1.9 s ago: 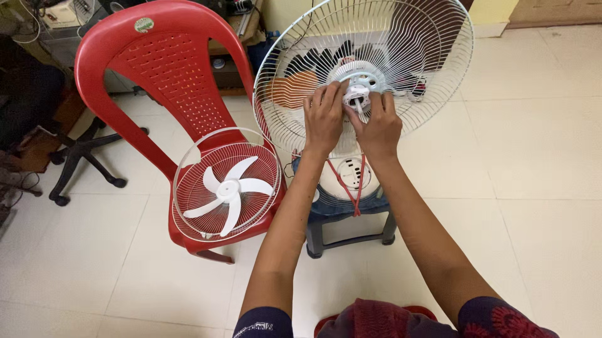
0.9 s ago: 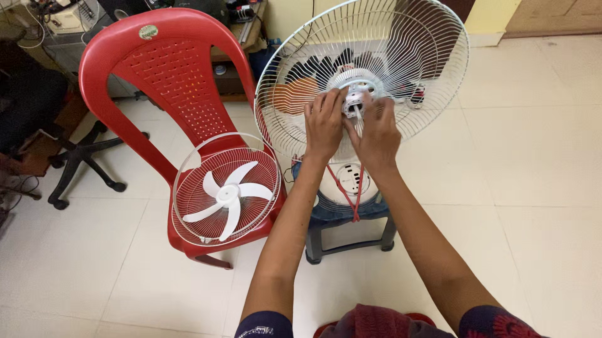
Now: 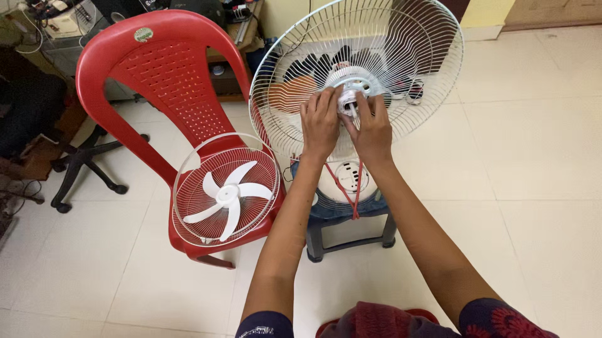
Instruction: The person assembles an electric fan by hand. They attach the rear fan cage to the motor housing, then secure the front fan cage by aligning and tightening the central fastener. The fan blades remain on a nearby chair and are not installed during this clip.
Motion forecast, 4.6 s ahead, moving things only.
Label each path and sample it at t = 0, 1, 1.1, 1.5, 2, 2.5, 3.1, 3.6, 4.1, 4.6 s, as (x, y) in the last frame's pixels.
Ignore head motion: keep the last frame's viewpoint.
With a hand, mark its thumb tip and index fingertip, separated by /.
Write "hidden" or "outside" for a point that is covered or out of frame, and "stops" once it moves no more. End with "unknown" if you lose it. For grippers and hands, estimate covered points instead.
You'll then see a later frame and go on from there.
left hand: (335, 111)/(338, 86) (336, 112)/(340, 87) (337, 111)/(339, 87) (337, 109)/(340, 86) (336, 109)/(340, 86) (338, 113)/(339, 88) (339, 116)/(337, 89) (282, 107)/(242, 114) (264, 104)/(261, 96) (263, 100)/(261, 93)
right hand: (341, 115)/(356, 90) (342, 117)/(356, 91) (344, 118)/(356, 92) (339, 109)/(369, 85) (424, 70)/(495, 60) (409, 67)/(432, 55) (360, 91)/(353, 88) (363, 91)/(358, 92) stops

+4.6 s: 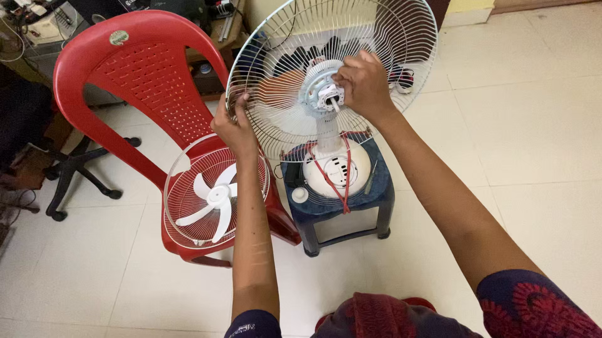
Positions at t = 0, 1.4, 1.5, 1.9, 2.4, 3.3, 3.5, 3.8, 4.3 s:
left hand: (241, 95)/(239, 88) (327, 114)/(312, 93) (329, 111)/(312, 91) (325, 111)/(309, 91) (325, 111)/(310, 88) (321, 108)/(308, 85) (323, 107)/(309, 86) (322, 107)/(310, 88) (317, 103)/(309, 87)
right hand: (340, 78)/(339, 82) (344, 81)/(342, 81) (344, 80)/(342, 82) (341, 80)/(341, 82) (332, 76)/(328, 70) (323, 107)/(330, 76) (332, 104)/(322, 81) (334, 105)/(322, 82) (317, 102)/(340, 77)

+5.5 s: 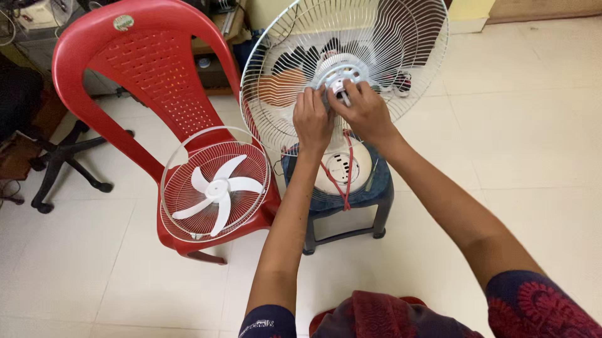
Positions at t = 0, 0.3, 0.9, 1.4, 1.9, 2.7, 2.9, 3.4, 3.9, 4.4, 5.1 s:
white plastic locking nut: (341, 92) (344, 89) (348, 92) (348, 91) (376, 96) (373, 89) (365, 95) (358, 99) (356, 99) (347, 90) (345, 90)
right hand: (344, 105)/(330, 90) (340, 107)/(338, 104) (338, 110)/(337, 89) (344, 105)/(337, 85) (374, 107)/(382, 77) (364, 102)/(371, 73) (352, 109)/(367, 80) (346, 113)/(360, 85) (350, 112)/(362, 82) (343, 108)/(348, 78) (340, 106)/(349, 77)

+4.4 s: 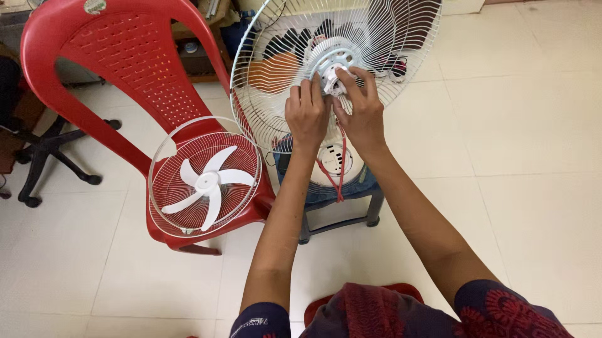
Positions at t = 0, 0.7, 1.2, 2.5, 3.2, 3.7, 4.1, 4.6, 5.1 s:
right hand: (334, 100)/(339, 69) (331, 98)/(340, 67) (326, 94)/(342, 64) (324, 85)/(348, 69) (326, 95)/(348, 64) (330, 103)/(332, 73) (330, 97)/(326, 71) (325, 94)/(337, 66) (328, 97)/(326, 73)

